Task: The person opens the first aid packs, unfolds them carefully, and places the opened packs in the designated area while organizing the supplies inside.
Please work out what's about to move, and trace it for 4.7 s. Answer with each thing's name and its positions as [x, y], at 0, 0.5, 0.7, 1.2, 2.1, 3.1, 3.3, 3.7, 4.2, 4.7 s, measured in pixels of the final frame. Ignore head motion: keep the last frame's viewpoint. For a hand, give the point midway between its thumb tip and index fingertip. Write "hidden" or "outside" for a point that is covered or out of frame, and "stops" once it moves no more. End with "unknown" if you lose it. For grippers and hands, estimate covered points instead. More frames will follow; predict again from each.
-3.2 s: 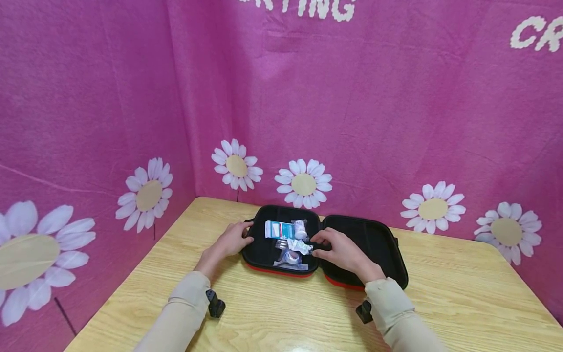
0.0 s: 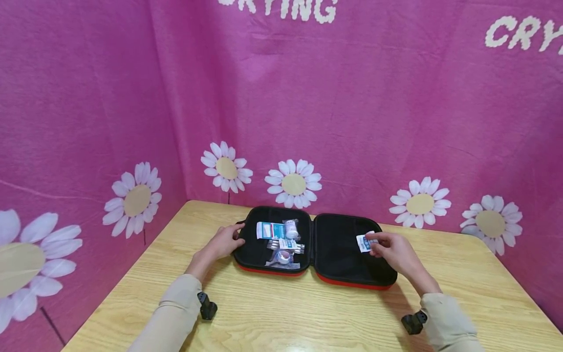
small white and blue wipe packet: [366, 242] [375, 255] [374, 258] [369, 264] [355, 271] [343, 271] stops
right hand: [368, 239] [377, 251] [377, 254] [370, 256] [364, 251] [357, 246] [355, 241] [336, 234] [312, 233] [298, 237]

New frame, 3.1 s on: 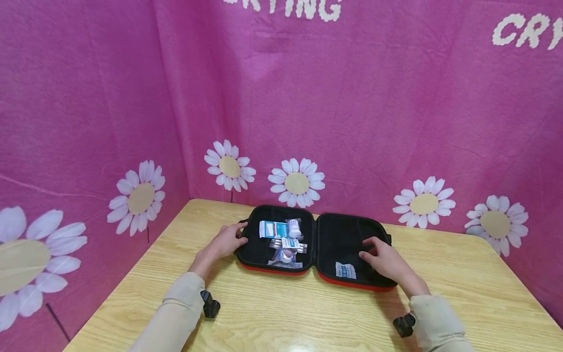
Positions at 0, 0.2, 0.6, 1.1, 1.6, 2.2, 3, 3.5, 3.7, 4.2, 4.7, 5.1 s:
small white and blue wipe packet: [290, 243] [290, 243] [290, 243] [290, 243] [290, 243] [289, 244] [299, 233] [319, 232] [328, 233] [350, 234] [373, 246] [376, 256]
right hand: [360, 245] [358, 241] [339, 233] [315, 232] [301, 236] [293, 243] [307, 227] [325, 225] [334, 226] [355, 226] [376, 239] [378, 249]

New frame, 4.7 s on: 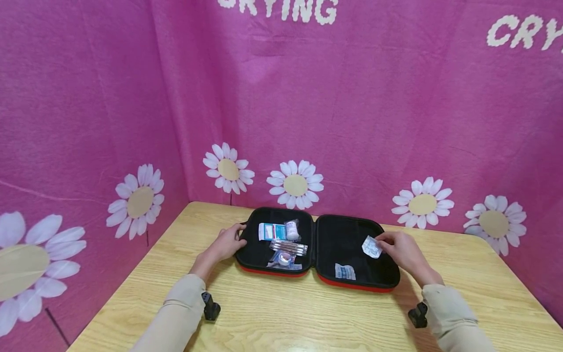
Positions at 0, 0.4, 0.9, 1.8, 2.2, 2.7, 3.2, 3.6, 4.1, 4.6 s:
small white and blue wipe packet: [372, 246] [375, 257] [362, 257] [352, 250] [350, 252] stops
right hand: [375, 239] [377, 250] [366, 251] [361, 252] [361, 251] [358, 250] [354, 234] [331, 231] [313, 236] [303, 240]

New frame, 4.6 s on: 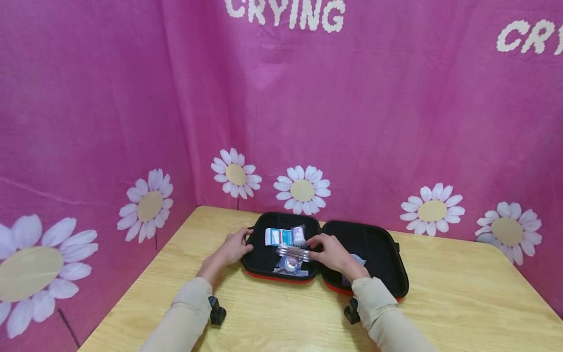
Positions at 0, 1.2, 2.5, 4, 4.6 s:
clear pack of cotton swabs: [294, 252] [299, 246] [364, 236] [376, 250] [365, 249]
right hand: [310, 245] [313, 245] [376, 238] [388, 248] [378, 246]

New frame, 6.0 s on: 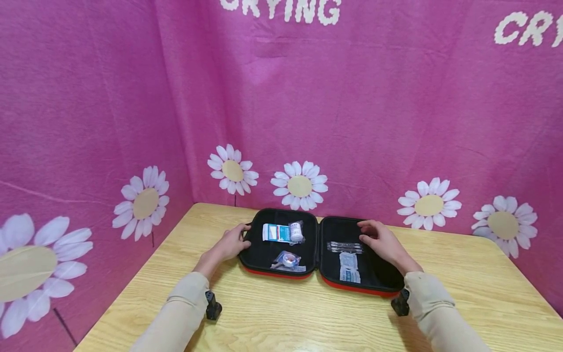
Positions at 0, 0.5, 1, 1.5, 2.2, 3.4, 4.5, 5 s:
tape roll in clear wrapper: [289, 259] [289, 259] [289, 259] [288, 260] [290, 257] [328, 234] [376, 233] [373, 238]
right hand: [359, 228] [339, 230] [309, 240] [295, 248] [299, 254] [336, 233] [379, 230] [376, 236]

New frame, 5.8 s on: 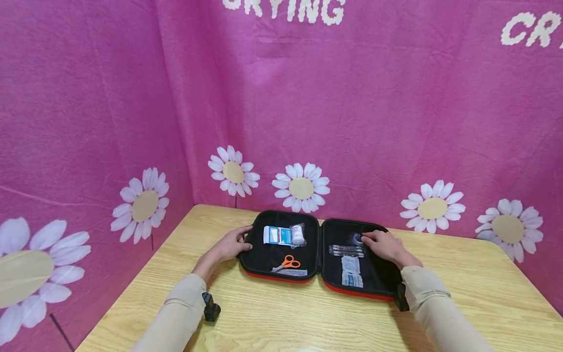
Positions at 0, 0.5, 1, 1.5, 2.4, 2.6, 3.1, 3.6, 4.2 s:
teal and white bandage pack: [277, 236] [277, 236] [277, 236] [277, 236] [277, 236] [279, 236] [280, 236] [280, 234] [262, 229]
left hand: [257, 233] [257, 233] [257, 233] [257, 233] [274, 224] [282, 224] [287, 232] [282, 232] [263, 225]
right hand: [362, 234] [359, 231] [356, 229] [330, 238] [313, 254] stops

